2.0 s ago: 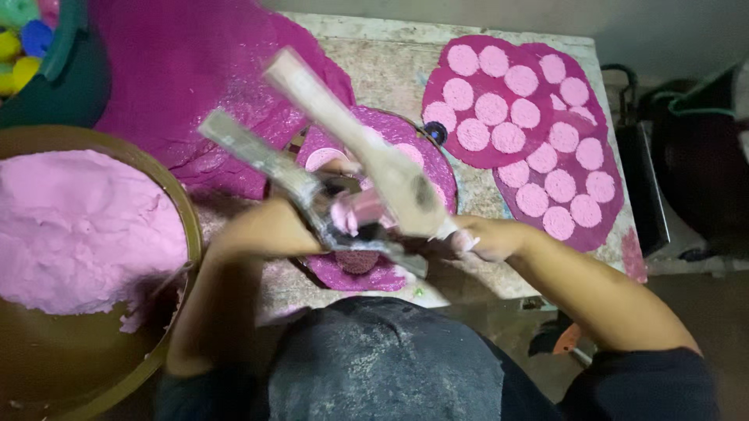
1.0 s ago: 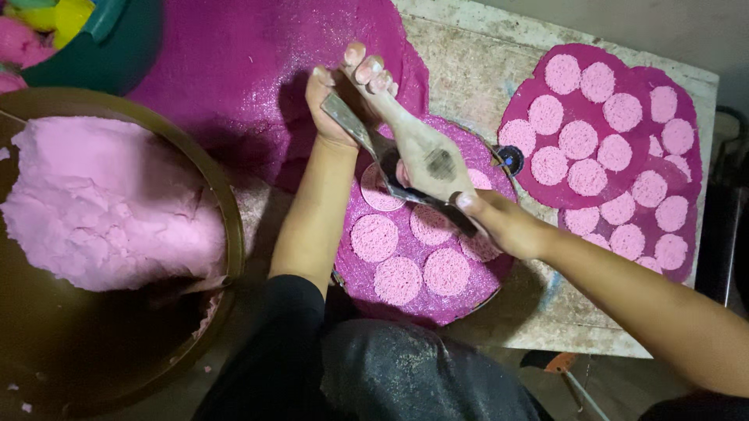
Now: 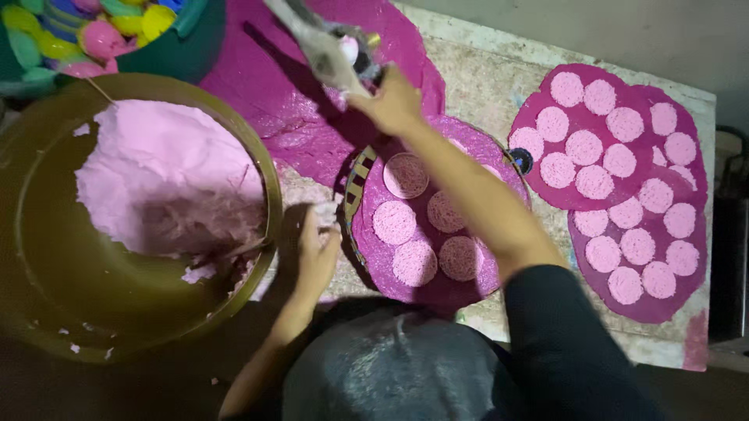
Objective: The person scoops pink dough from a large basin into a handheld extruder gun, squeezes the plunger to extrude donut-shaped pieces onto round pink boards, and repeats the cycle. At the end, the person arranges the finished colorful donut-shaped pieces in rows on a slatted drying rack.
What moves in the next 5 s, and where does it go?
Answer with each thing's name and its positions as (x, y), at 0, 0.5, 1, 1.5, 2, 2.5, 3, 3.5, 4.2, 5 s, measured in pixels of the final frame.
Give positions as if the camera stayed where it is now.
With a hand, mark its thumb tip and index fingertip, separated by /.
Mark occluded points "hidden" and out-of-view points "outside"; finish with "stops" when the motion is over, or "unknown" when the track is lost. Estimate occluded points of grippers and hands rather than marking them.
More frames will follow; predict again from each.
hand dough press with brass barrel: (345, 56) (327, 90) (327, 90) (327, 90) (327, 90) (327, 90) (327, 90) (327, 90) (327, 90) (426, 76)
white plastic ring mold: (405, 175) (399, 176) (392, 169) (385, 87) stops
round magenta mesh sheet: (439, 213) (439, 213) (439, 213) (439, 213) (429, 217) (434, 219) (445, 226) (586, 272) stops
round woven bamboo tray: (431, 215) (431, 215) (431, 215) (431, 215) (431, 215) (431, 215) (431, 215) (431, 215) (449, 227) (440, 238)
left hand: (335, 227)/(336, 208) (322, 284)/(316, 258) (309, 281)/(299, 253) (318, 265)/(318, 242) (369, 231)/(358, 217) (389, 240)/(373, 226) (440, 240)/(432, 233) (604, 247)/(605, 233) (398, 231)/(391, 218) (337, 134)/(335, 102)
right hand: (340, 99)/(377, 76) (400, 204)/(382, 155) (396, 216)/(385, 156) (399, 117)/(419, 74) (526, 226)/(529, 219) (537, 231)/(540, 225) (575, 249)/(578, 244) (717, 327)/(723, 325) (447, 183)/(466, 153) (441, 173)/(429, 130)

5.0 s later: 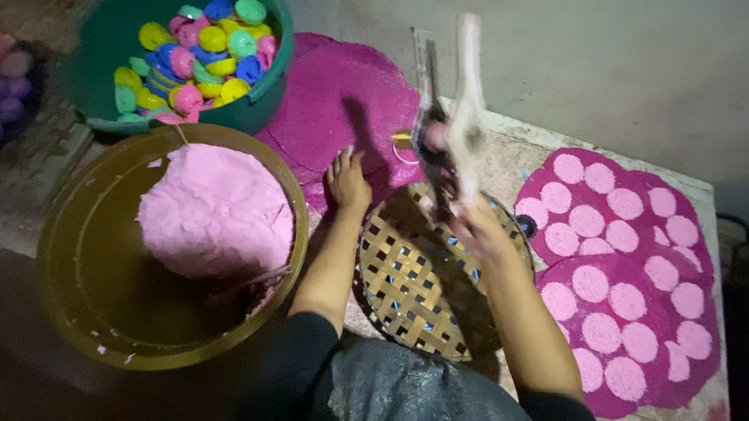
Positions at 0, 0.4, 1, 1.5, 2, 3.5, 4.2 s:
hand dough press with brass barrel: (445, 134) (542, 268) (589, 282) (603, 322) (596, 360) (459, 298) (425, 280)
white plastic ring mold: (407, 147) (407, 147) (407, 147) (407, 147) (401, 151) (404, 321) (404, 321)
round magenta mesh sheet: (339, 117) (357, 116) (427, 251) (454, 283) (450, 298) stops
left hand: (359, 170)/(361, 142) (357, 145)/(358, 148) (461, 308)/(464, 304) (503, 352)/(513, 342) (432, 158)/(434, 153) (372, 275)/(395, 245) (346, 254)/(361, 247)
right hand: (452, 204)/(443, 169) (545, 352)/(545, 299) (603, 408)/(602, 330) outside/(609, 360) outside/(594, 384) (507, 332)/(485, 348) (456, 320)/(466, 355)

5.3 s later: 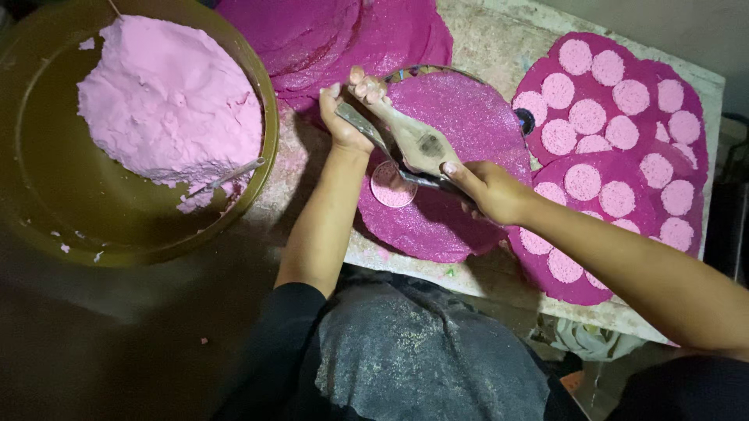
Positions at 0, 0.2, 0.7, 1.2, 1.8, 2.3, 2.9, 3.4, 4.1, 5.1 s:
hand dough press with brass barrel: (419, 152) (411, 145) (519, 123) (502, 131) (393, 94) (406, 88) (414, 87) (401, 88) (565, 154) (309, 330)
white plastic ring mold: (393, 184) (393, 184) (401, 184) (396, 134) (393, 128) (393, 128) (393, 128) (393, 128) (413, 119) (428, 93)
left hand: (330, 76)/(349, 77) (320, 58)/(355, 59) (399, 213)/(401, 141) (407, 136)/(393, 77) (278, 25)/(316, 40) (300, 20)/(334, 39) (311, 22)/(343, 39) (300, 10)/(340, 21) (429, 143)/(403, 78) (272, 294)/(281, 289)
right hand: (446, 166)/(451, 191) (447, 167)/(440, 171) (561, 178)/(504, 168) (541, 176)/(497, 174) (419, 104)/(435, 134) (435, 107)/(452, 114) (443, 101)/(452, 109) (438, 108)/(442, 112) (593, 207)/(548, 186) (375, 350)/(384, 315)

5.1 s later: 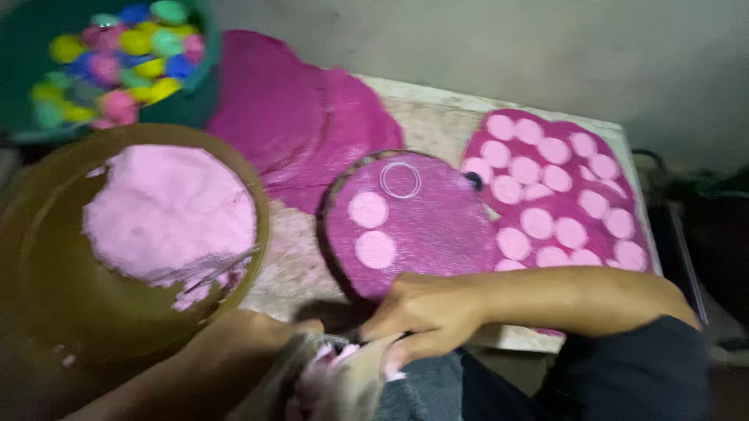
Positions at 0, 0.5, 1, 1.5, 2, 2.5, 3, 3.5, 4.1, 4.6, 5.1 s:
hand dough press with brass barrel: (334, 374) (113, 280) (25, 293) outside outside (119, 255) (68, 237) (81, 220) (137, 251) (131, 244) (39, 234)
flat wooden spatula stick: (227, 265) (206, 258) (183, 251) (175, 256) (215, 255) (194, 213) (161, 218) (190, 228) (184, 238) (174, 233) (192, 231)
left hand: (294, 351)/(300, 346) (107, 317)/(142, 309) (56, 286)/(47, 284) (30, 283)/outside (19, 281)/outside (147, 254)/(119, 220) (78, 229)/(32, 214) (101, 217)/(14, 197) (153, 244)/(123, 210) (134, 252)/(105, 214) (74, 226)/(19, 202)
right hand: (396, 371)/(397, 346) (191, 177)/(150, 167) (174, 261)/(169, 249) (183, 271)/(189, 258) (196, 256)/(172, 263) (180, 225)/(181, 218) (179, 232)/(146, 220) (186, 241)/(168, 225) (170, 237)/(161, 229) (172, 234)/(166, 226) (186, 241)/(155, 227)

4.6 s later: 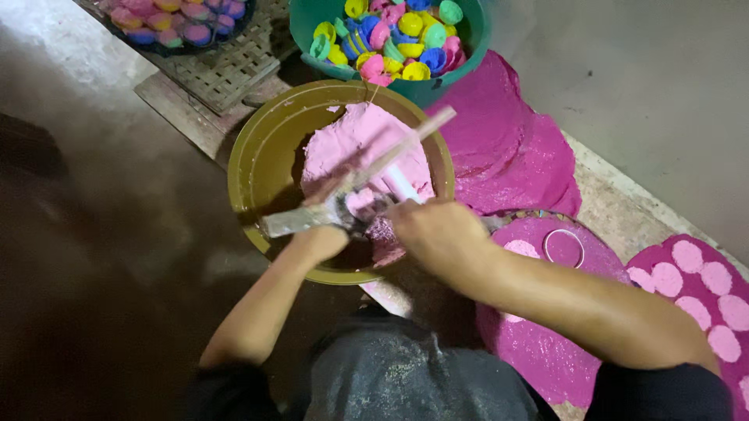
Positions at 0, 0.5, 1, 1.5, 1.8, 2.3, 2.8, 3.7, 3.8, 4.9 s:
hand dough press with brass barrel: (353, 203) (319, 168) (269, 128) (494, 274) (565, 337) (619, 351) (702, 385) (658, 349) (664, 349) (573, 289)
white plastic ring mold: (564, 249) (564, 249) (564, 249) (564, 249) (564, 249) (564, 249) (564, 249) (564, 249) (501, 287) (530, 297)
round magenta mesh sheet: (554, 310) (554, 310) (554, 310) (554, 310) (554, 310) (554, 310) (563, 307) (613, 307) stops
round woven bamboo tray: (550, 302) (550, 302) (550, 302) (550, 302) (550, 302) (550, 302) (558, 303) (587, 310) stops
flat wooden spatula stick: (380, 210) (388, 214) (397, 197) (390, 207) stops
left hand: (351, 211)/(352, 172) (341, 174)/(324, 139) (299, 158)/(301, 144) (481, 299)/(490, 257) (536, 360)/(556, 335) (606, 340)/(595, 327) (521, 232)/(527, 228) (490, 310)/(485, 265) (494, 313)/(511, 291) (515, 204)/(531, 206)
right hand: (413, 225)/(408, 214) (407, 231)/(392, 207) (408, 205)/(403, 176) (621, 258)/(648, 179) (610, 386)/(654, 364) outside/(612, 373) outside/(660, 392) (649, 418)/(628, 359) (652, 418)/(627, 360) (622, 318)/(590, 351)

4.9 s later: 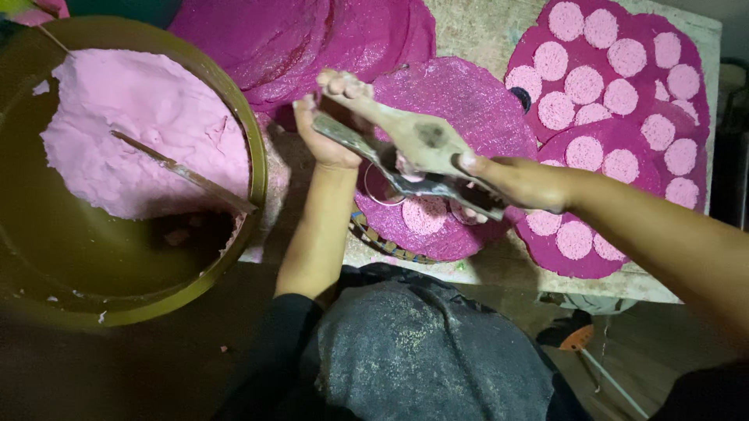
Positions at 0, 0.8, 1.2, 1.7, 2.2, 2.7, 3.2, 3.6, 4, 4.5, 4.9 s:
hand dough press with brass barrel: (415, 158) (396, 144) (411, 155) (420, 146) (496, 138) (543, 154) (436, 125) (394, 108) (409, 90) (419, 95) (376, 127)
white plastic ring mold: (385, 184) (385, 184) (385, 184) (385, 184) (399, 184) (393, 132) (394, 133) (394, 133) (394, 133) (394, 133) hidden
left hand: (305, 94)/(324, 84) (299, 80)/(317, 80) (315, 95)/(332, 93) (319, 76)/(338, 77) (396, 204)/(389, 134) (397, 164)/(391, 89) (309, 31)/(367, 43) (275, 47)/(313, 67) (293, 25)/(331, 48) (311, 34)/(341, 55) (372, 125)/(378, 153)
right hand: (468, 165)/(467, 201) (430, 167)/(437, 176) (443, 169)/(452, 200) (447, 163)/(453, 178) (546, 192)/(490, 184) (573, 213)/(525, 185) (477, 129)/(475, 174) (428, 118)/(443, 145) (441, 109)/(458, 118) (456, 109)/(466, 118) (464, 174)/(486, 126)

